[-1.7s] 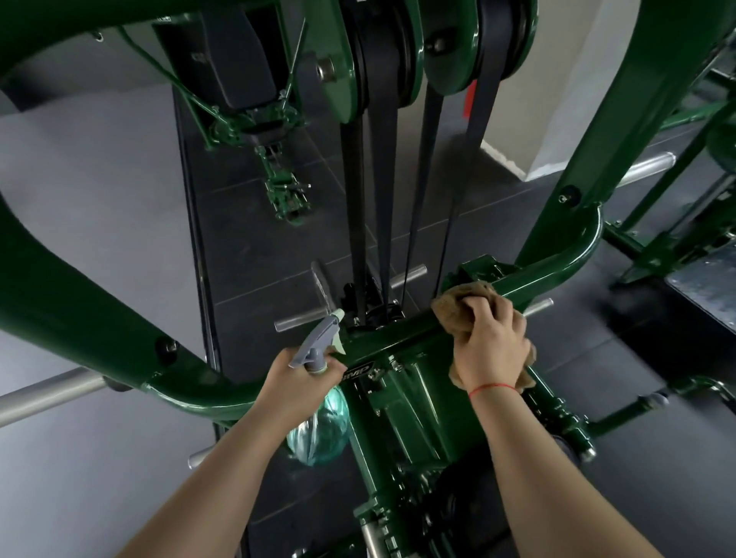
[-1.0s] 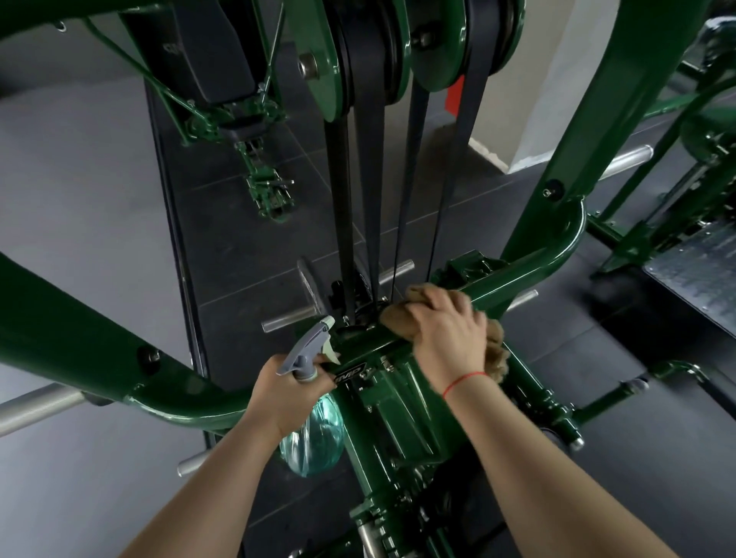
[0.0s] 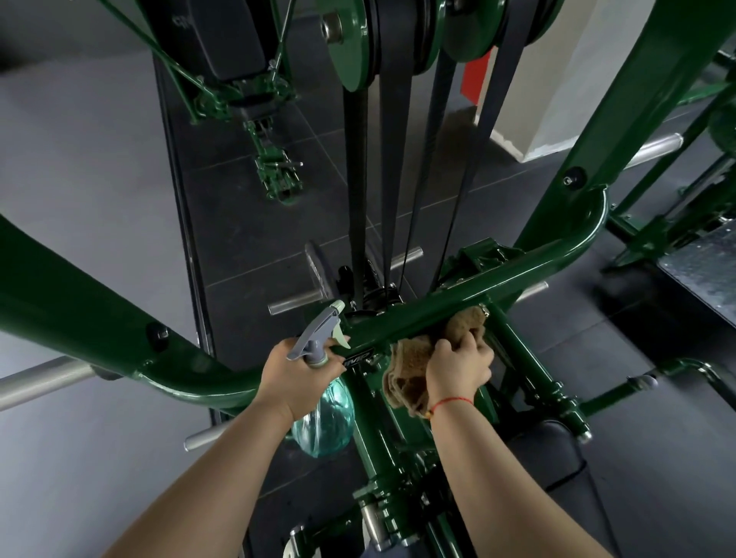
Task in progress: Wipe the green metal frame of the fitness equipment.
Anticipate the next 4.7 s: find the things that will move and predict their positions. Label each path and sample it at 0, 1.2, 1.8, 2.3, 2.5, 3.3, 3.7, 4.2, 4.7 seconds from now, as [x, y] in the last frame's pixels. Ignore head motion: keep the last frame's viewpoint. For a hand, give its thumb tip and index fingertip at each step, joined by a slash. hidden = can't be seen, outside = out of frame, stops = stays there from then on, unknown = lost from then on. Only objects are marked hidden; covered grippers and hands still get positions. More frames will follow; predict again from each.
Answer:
teal spray bottle with grey trigger: [322, 391] [324, 391] [324, 389] [322, 391] [310, 409] [226, 487] [174, 506] [159, 525] outside
brown cleaning cloth: [431, 359] [451, 311] [518, 300] [449, 365] [449, 372] [356, 450] [334, 421] [365, 409] [344, 433]
left hand: [337, 363]/[321, 372] [332, 366]/[329, 378] [339, 360]/[329, 367] [339, 366]/[326, 377] [327, 383]/[306, 388] [258, 455]/[238, 459] [212, 469]/[185, 479] [189, 487]/[170, 505] outside
right hand: [450, 343]/[454, 334] [452, 326]/[449, 307] [527, 294]/[532, 273] [445, 349]/[480, 339] [434, 371]/[457, 349] [329, 462]/[325, 415] [318, 382]/[329, 390] [378, 378]/[392, 376] [343, 403]/[359, 393]

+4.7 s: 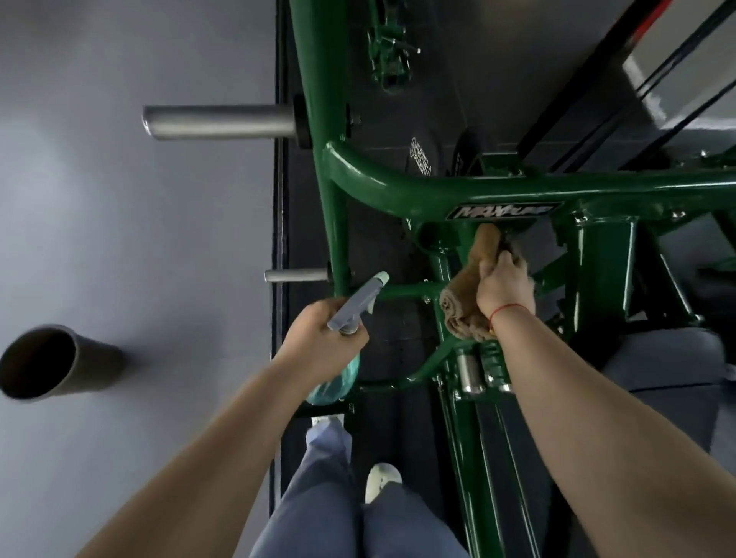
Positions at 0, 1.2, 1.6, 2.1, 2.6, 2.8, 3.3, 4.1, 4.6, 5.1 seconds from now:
teal spray bottle with grey trigger: [340, 351] [326, 487] [340, 480] [355, 451] [366, 440] [373, 439] [388, 432] [420, 399] [397, 429] [391, 430]
brown cleaning cloth: [474, 288] [407, 465] [397, 441] [406, 417] [419, 404] [428, 408] [450, 412] [450, 400] [460, 385] [445, 365]
left hand: [355, 326]/[358, 336] [338, 466]/[350, 452] [349, 460]/[358, 451] [361, 433]/[371, 424] [379, 419]/[377, 419] [382, 421]/[381, 424] [403, 410]/[402, 414] [437, 387]/[434, 382] [414, 410]/[420, 403] [409, 410]/[412, 411]
right hand: [490, 257]/[499, 259] [412, 454]/[419, 440] [408, 431]/[412, 423] [409, 406]/[416, 399] [418, 395]/[422, 385] [429, 400]/[433, 389] [454, 404]/[458, 399] [453, 395]/[467, 387] [458, 389]/[478, 384] [446, 373]/[459, 360]

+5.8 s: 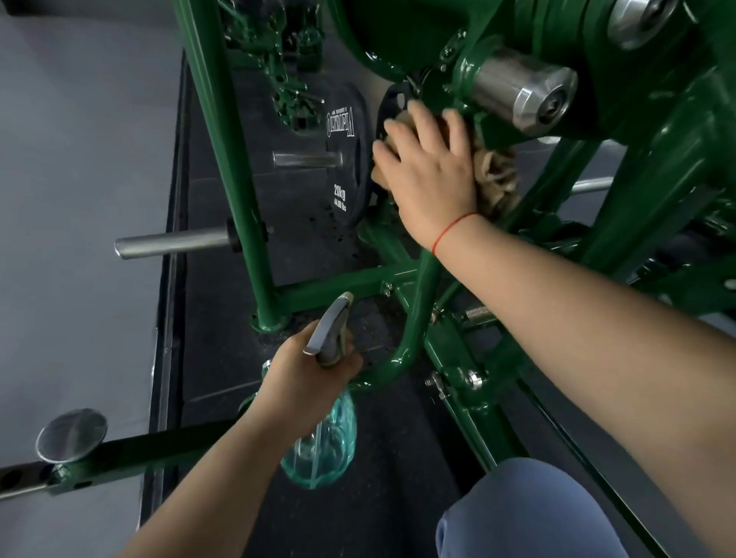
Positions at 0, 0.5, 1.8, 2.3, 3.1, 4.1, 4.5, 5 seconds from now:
teal spray bottle with grey trigger: [322, 405] [320, 427] [314, 454] [311, 456] [294, 459] [263, 462] [261, 460] [239, 473]
brown cleaning cloth: [454, 170] [435, 255] [437, 289] [415, 354] [401, 273] [323, 394] [284, 377] [309, 376]
left hand: [353, 355]/[343, 358] [334, 383]/[320, 401] [332, 417]/[323, 429] [323, 421]/[321, 429] [311, 416]/[306, 442] [273, 422]/[256, 436] [267, 419]/[255, 421] [246, 432]/[234, 433]
right hand: [411, 170]/[398, 152] [413, 267]/[387, 260] [452, 236]/[433, 247] [439, 301]/[451, 319] [410, 302]/[386, 267] [319, 378]/[301, 363] [293, 373]/[245, 368] [313, 348]/[285, 360]

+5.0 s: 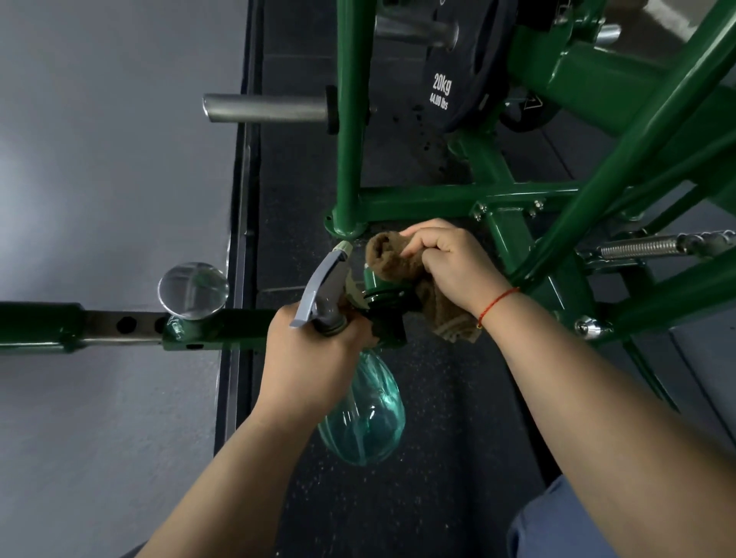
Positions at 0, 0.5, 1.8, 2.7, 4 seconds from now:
teal spray bottle with grey trigger: [352, 370] [348, 380] [346, 375] [256, 457] outside
brown cleaning cloth: [423, 285] [411, 273] [406, 277] [433, 374] [281, 368]
left hand: [362, 330]/[347, 329] [361, 331]/[348, 336] [359, 334]/[362, 330] [299, 399]/[298, 395] [171, 505]/[178, 483]
right hand: [428, 255]/[402, 261] [388, 239]/[390, 250] [394, 267]/[387, 243] [439, 327]/[425, 318] [272, 356]/[263, 318]

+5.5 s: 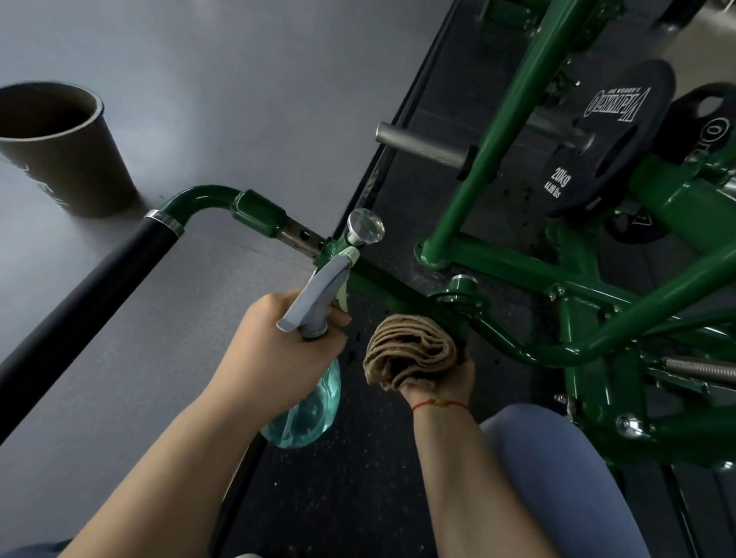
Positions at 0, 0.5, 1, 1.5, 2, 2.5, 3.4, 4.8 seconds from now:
teal spray bottle with grey trigger: hidden hidden [244, 355] [216, 358] [210, 362] [148, 364] [121, 346] [134, 345]
brown cleaning cloth: hidden hidden [389, 338] [326, 362] [290, 287] [263, 204] [237, 211] [253, 208]

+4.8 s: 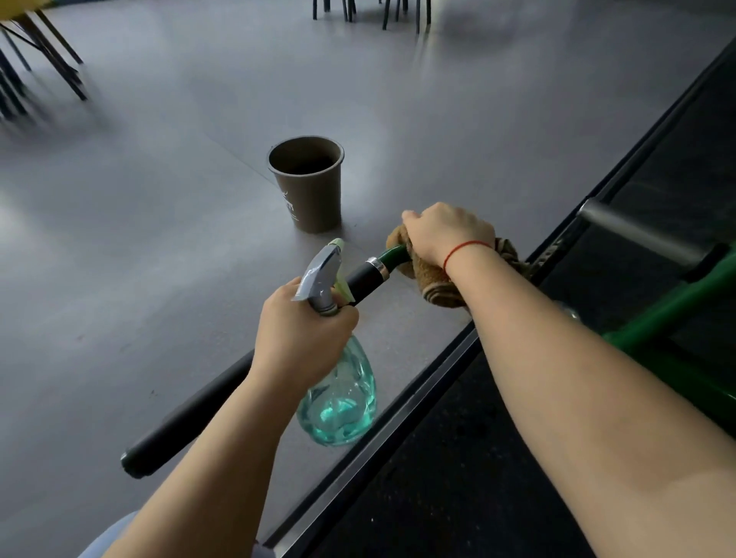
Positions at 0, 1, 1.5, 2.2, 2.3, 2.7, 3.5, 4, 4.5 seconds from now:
teal spray bottle with grey trigger: [333, 359] [329, 359] [316, 364] [120, 510] [134, 501] [128, 510] [102, 522] [90, 531] [31, 533]
brown cleaning cloth: [443, 267] [459, 273] [428, 270] [342, 309] [342, 311] [314, 320] [305, 421] [257, 393] [270, 366]
left hand: [339, 311]/[336, 311] [349, 319]/[346, 317] [334, 327]/[325, 325] [155, 459]/[176, 427] [161, 447]/[179, 420] [146, 453]/[168, 439] [153, 458]/[154, 428] [158, 445]/[134, 438] [106, 475]/[105, 455]
right hand: [416, 206]/[426, 233] [397, 219]/[426, 230] [396, 195]/[422, 209] [293, 289]/[317, 286] [293, 287]/[319, 285] [282, 301]/[305, 295] [335, 362]/[333, 362] [277, 337]/[280, 327] [241, 348]/[276, 330]

